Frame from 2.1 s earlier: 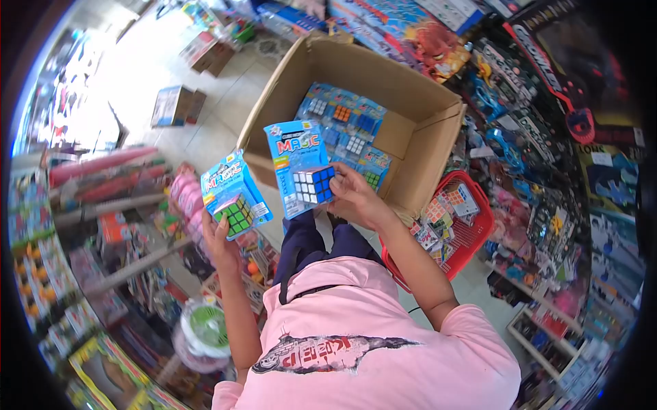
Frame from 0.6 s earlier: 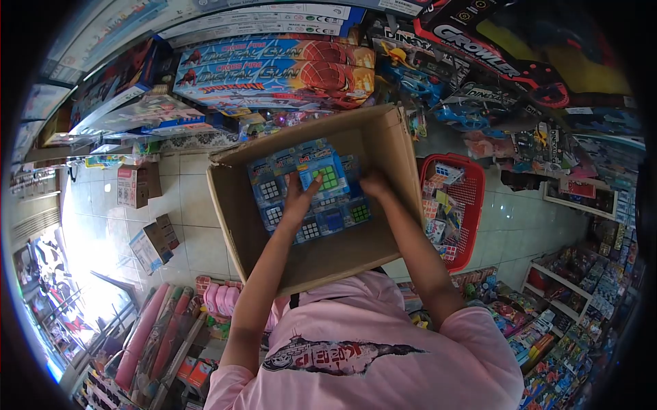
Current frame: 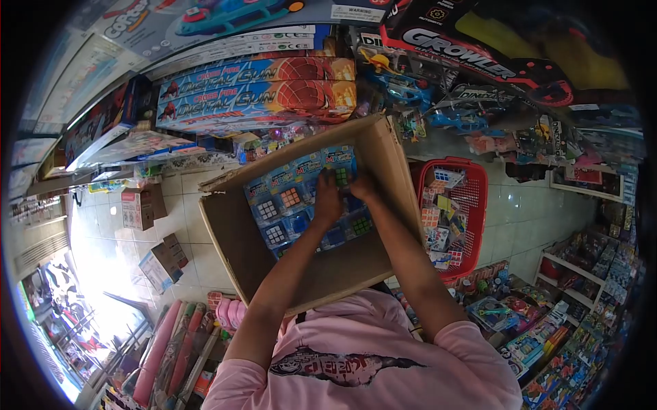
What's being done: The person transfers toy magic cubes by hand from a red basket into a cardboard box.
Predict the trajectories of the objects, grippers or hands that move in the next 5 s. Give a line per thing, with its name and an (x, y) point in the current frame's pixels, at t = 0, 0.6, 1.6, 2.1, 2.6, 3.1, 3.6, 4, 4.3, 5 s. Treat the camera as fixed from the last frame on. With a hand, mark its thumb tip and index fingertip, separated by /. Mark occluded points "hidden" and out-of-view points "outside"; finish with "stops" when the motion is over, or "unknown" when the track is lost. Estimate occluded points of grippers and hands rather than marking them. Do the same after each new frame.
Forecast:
cube in yellow-blue blister pack: hidden hidden (428, 261) (428, 261) (428, 261) (428, 261) (428, 261) (457, 252) (478, 223) (468, 238)
left hand: (340, 190)/(335, 172) (330, 207)/(341, 184) (354, 329)/(356, 319) (288, 271)/(282, 266) (376, 288)/(372, 281) (463, 278)/(466, 272) (451, 245)/(458, 244) (472, 240)/(477, 241) (488, 213)/(496, 209) (451, 239)/(453, 233)
right hand: (344, 173)/(348, 172) (344, 189)/(348, 181) (366, 306)/(366, 305) (349, 335)/(347, 333) (380, 326)/(375, 326) (457, 302)/(460, 298) (447, 269)/(451, 262) (477, 261)/(480, 255) (492, 236)/(494, 232) (445, 251)/(446, 248)

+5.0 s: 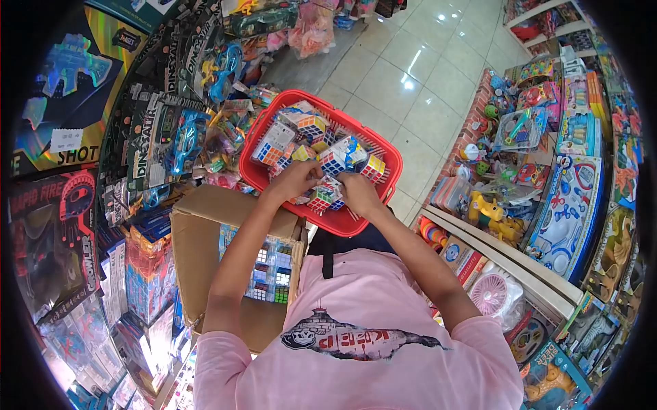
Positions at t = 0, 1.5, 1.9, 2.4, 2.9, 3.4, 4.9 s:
red-faced cube in clear Magic pack: hidden (256, 173) (255, 160) (266, 173) (274, 185) (247, 200) (257, 366)
cube in yellow-blue blister pack: (341, 157) (328, 156) (263, 200) (259, 215) (263, 224) (241, 239) (280, 381)
blue-faced cube in clear pack: (324, 196) (324, 196) hidden hidden hidden (322, 198) (299, 315)
left hand: (322, 183)/(319, 175) (261, 181)/(252, 169) (212, 211)/(246, 175) (249, 212)/(255, 194) (248, 223)/(255, 204) (222, 240)/(230, 220) (273, 393)/(265, 380)
right hand: (341, 189)/(342, 184) (348, 145)/(346, 142) (287, 189)/(292, 187) (281, 218)/(290, 214) (291, 220)/(301, 218) (326, 197)/(328, 190) (299, 299)/(303, 300)

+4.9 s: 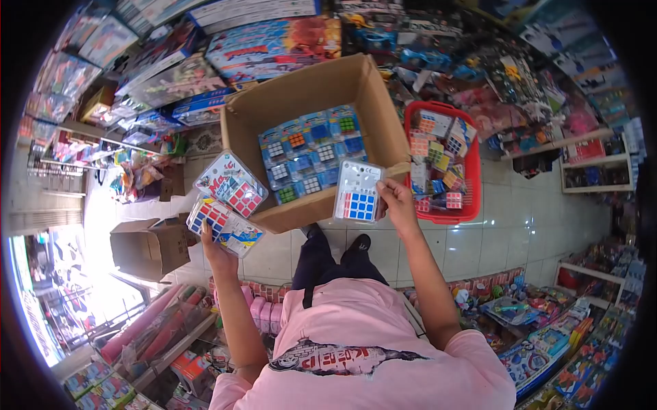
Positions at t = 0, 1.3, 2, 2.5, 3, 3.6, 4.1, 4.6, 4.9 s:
red-faced cube in clear Magic pack: (233, 187) (195, 178) (217, 144) (261, 125) (264, 144) (269, 155) (274, 157) stops
cube in yellow-blue blister pack: (224, 225) (196, 212) (217, 180) (210, 183) (205, 186) (209, 184) (208, 145) (253, 119) (256, 127)
blue-faced cube in clear pack: (359, 194) (286, 192) (279, 188) stops
left hand: (202, 225)/(210, 208) (177, 209)/(188, 199) (195, 175)/(210, 164) (189, 175)/(201, 169) (185, 180)/(196, 174) (188, 178)/(198, 175) (204, 150)/(196, 135) (235, 143)/(239, 120) (237, 145)/(240, 132)
right hand: (378, 184)/(373, 191) (289, 182)/(294, 184) (227, 158)/(232, 147) (266, 132)/(273, 128) (267, 151)/(274, 146) (274, 161)/(289, 160) (253, 116)/(257, 142) (254, 119)/(261, 118) (262, 136)/(268, 129)

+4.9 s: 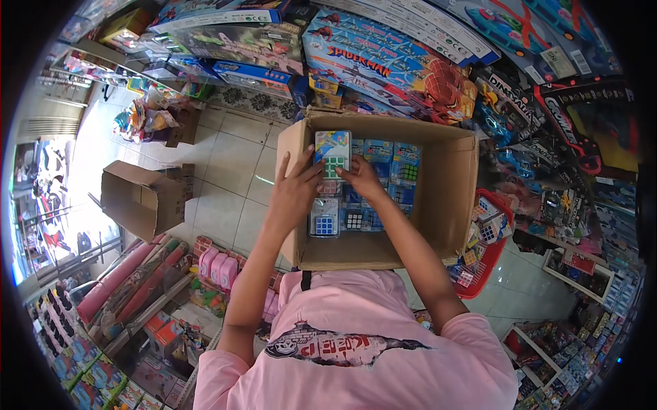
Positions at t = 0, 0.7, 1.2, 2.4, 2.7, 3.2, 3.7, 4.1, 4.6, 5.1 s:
green-faced cube in clear pack: hidden hidden hidden (460, 271) (460, 271) (460, 271) (460, 271) (480, 243) (437, 269) (425, 276)
left hand: (316, 189)/(324, 172) (323, 190)/(320, 180) (327, 208)/(331, 193) (338, 281)/(335, 279) (355, 290)/(351, 288) (418, 283)/(416, 279) (456, 289)/(459, 275) (471, 284)/(472, 266) (467, 288)/(462, 279) (454, 292)/(447, 284)
right hand: (336, 169)/(341, 158) (331, 164)/(338, 167) (358, 180)/(356, 177) (405, 329)/(405, 327) (415, 329)/(412, 330) (476, 300)/(475, 299) (472, 287)/(474, 281) (501, 272)/(502, 270) (473, 288)/(470, 286) (455, 276)/(454, 272)

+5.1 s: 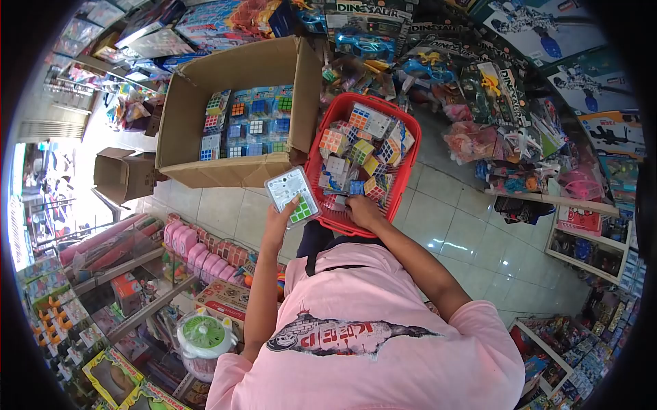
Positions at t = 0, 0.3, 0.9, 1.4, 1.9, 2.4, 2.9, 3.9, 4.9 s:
green-faced cube in clear pack: (293, 198) (289, 196) (289, 189) (281, 194) (270, 234) (226, 230) (187, 212) (123, 178) (174, 120)
cube in yellow-blue blister pack: (338, 203) (343, 201) (300, 202) (303, 205) (297, 236) (242, 233) (185, 236) (136, 177) (177, 106)
red-and-green cube in clear pack: (360, 153) (360, 153) (360, 153) (361, 161) (352, 170) (316, 199) (212, 203) (228, 144) (228, 152)
left hand: (296, 198)/(297, 193) (284, 195)/(288, 191) (289, 202)/(292, 186) (289, 209)/(290, 197) (288, 249)/(285, 234) (227, 245)/(234, 230) (171, 250)/(182, 235) (119, 183)/(131, 174) (164, 113)/(174, 114)
right hand: (349, 208)/(349, 204) (342, 182)/(347, 180) (292, 166)/(298, 163) (352, 177)/(358, 153) (353, 183)/(359, 165) (311, 189)/(308, 188) (209, 212)/(203, 195) (216, 157)/(234, 141) (174, 111)/(184, 101)

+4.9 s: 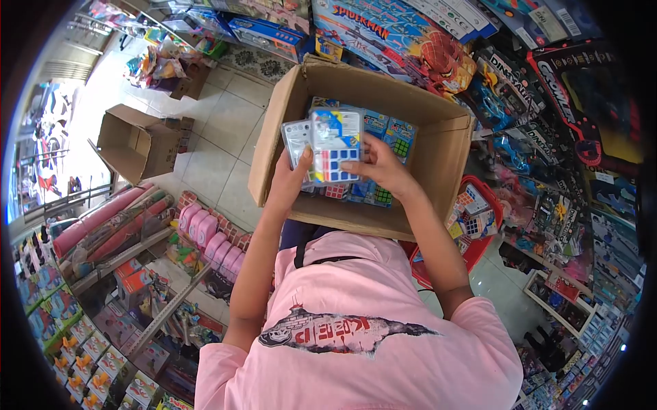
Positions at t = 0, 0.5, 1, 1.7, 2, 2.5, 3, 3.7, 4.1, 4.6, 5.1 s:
green-faced cube in clear pack: (298, 146) (292, 155) (301, 152) (358, 118) (354, 123) (348, 121) stops
cube in yellow-blue blister pack: (336, 147) (340, 157) (341, 159) (346, 163) (346, 163) (350, 155) (341, 159) stops
left hand: (311, 148)/(309, 142) (286, 149)/(290, 144) (298, 145)/(300, 140) (355, 127)/(341, 112) (348, 137)/(346, 119) (338, 141)/(339, 121) (337, 167)/(335, 154) (256, 223)/(256, 218) (275, 277)/(278, 280) (324, 248)/(321, 248) (439, 253)/(436, 244)
right hand: (344, 163)/(343, 140) (337, 164)/(342, 155) (345, 167)/(360, 157) (359, 126)/(361, 131) (356, 130)/(358, 133) (353, 136)/(363, 129) (348, 158)/(352, 153) (427, 245)/(427, 249) (382, 302)/(383, 306) (430, 280)/(429, 283) (476, 241)/(474, 237)

